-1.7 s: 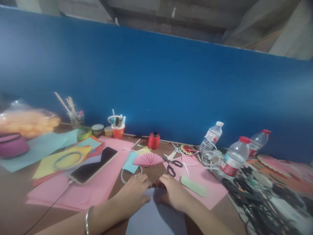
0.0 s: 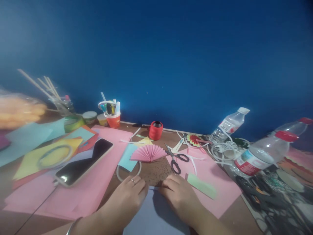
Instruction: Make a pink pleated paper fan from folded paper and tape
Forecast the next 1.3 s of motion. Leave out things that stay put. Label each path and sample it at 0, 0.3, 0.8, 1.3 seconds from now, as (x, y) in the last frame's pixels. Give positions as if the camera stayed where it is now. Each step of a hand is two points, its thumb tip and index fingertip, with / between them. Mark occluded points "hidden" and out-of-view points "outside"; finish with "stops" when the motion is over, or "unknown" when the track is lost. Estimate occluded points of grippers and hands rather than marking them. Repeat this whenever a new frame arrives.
lavender paper sheet: (155, 215) (154, 216) (151, 219) (147, 219)
left hand: (141, 192)/(146, 191) (141, 193)/(149, 189) (142, 195)/(149, 193) (135, 195)/(143, 189)
right hand: (161, 191)/(160, 192) (163, 190)/(162, 194) (161, 193)/(155, 190) (159, 196)/(153, 191)

